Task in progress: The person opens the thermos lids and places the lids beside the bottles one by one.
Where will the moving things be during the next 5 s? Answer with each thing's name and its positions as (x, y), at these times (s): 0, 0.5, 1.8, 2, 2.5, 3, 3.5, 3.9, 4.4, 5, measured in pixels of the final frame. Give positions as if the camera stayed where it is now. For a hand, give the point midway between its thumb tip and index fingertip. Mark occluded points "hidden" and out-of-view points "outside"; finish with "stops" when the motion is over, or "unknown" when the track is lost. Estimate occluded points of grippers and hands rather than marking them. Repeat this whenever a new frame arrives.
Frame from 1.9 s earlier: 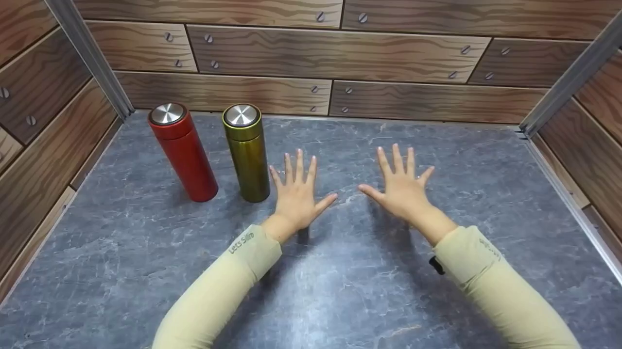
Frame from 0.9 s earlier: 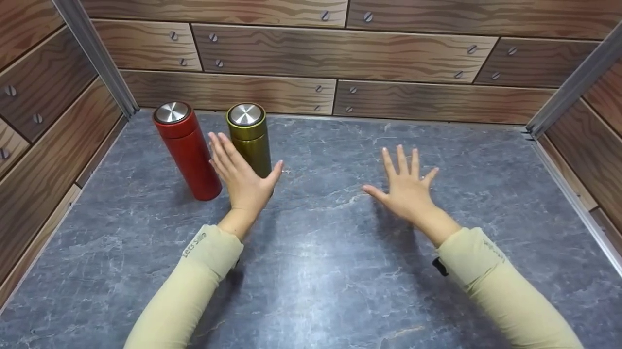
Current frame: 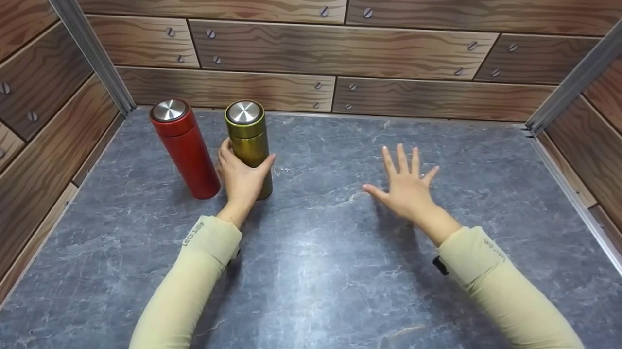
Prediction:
gold thermos bottle: (252, 160) (252, 159) (275, 160) (279, 162) (287, 165) (285, 167) (297, 167) (293, 168) (296, 168) (298, 168)
gold thermos lid: (245, 118) (245, 119) (317, 127) (329, 132) (340, 145) (342, 151) (357, 157) (351, 157) (357, 159) (359, 161)
left hand: (263, 152) (266, 153) (301, 155) (308, 156) (314, 163) (314, 167) (325, 170) stops
right hand: (381, 172) (382, 171) (385, 164) (386, 161) (386, 159) (383, 157) (387, 158) (382, 157) (376, 154) (365, 159)

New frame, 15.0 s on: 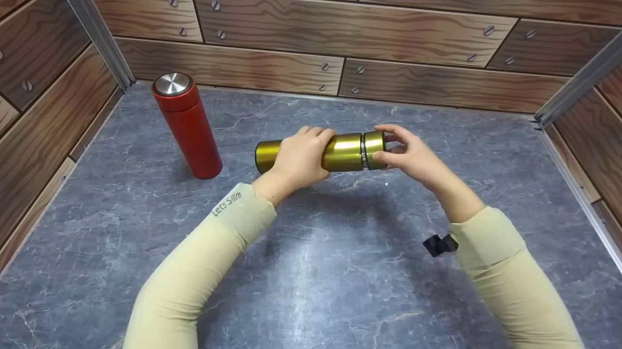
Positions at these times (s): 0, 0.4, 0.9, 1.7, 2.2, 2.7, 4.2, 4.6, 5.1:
gold thermos lid: (376, 149) (376, 149) (377, 153) (392, 150) (390, 168) (383, 188) (367, 213) stops
left hand: (340, 160) (339, 160) (339, 163) (338, 155) (337, 153) stops
right hand: (380, 148) (380, 149) (381, 148) (395, 153) (395, 174) (387, 194) (376, 218) stops

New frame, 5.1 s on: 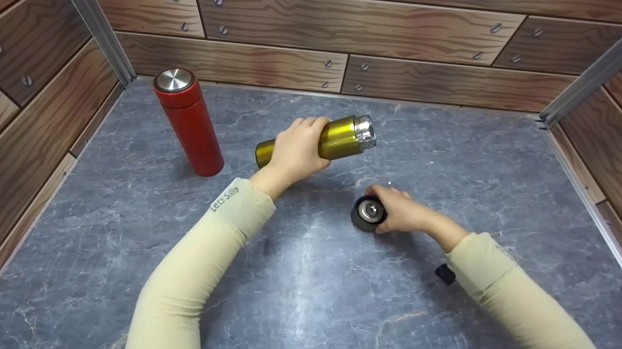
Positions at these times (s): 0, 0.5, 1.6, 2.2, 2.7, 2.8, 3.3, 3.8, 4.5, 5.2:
gold thermos bottle: (316, 143) (317, 143) (333, 131) (343, 127) (352, 124) (354, 125) (359, 125) (362, 128) stops
right hand: (378, 217) (374, 211) (399, 182) (406, 180) (412, 183) (412, 183) (414, 184) (415, 184) (414, 185) (411, 177)

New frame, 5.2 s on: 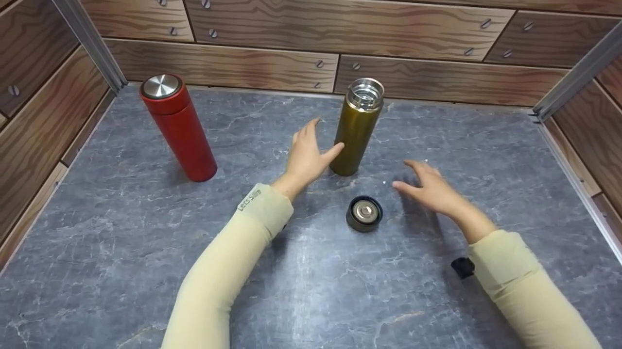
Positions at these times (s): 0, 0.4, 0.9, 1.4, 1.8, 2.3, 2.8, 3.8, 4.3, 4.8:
red thermos bottle: (180, 129) (180, 129) (180, 129) (180, 129) (180, 129) (180, 129) (180, 129) (180, 129) (186, 123) (225, 125)
left hand: (338, 137) (331, 141) (313, 145) (284, 155) (258, 170) (225, 174) (203, 163) (200, 141) (207, 135) (238, 138)

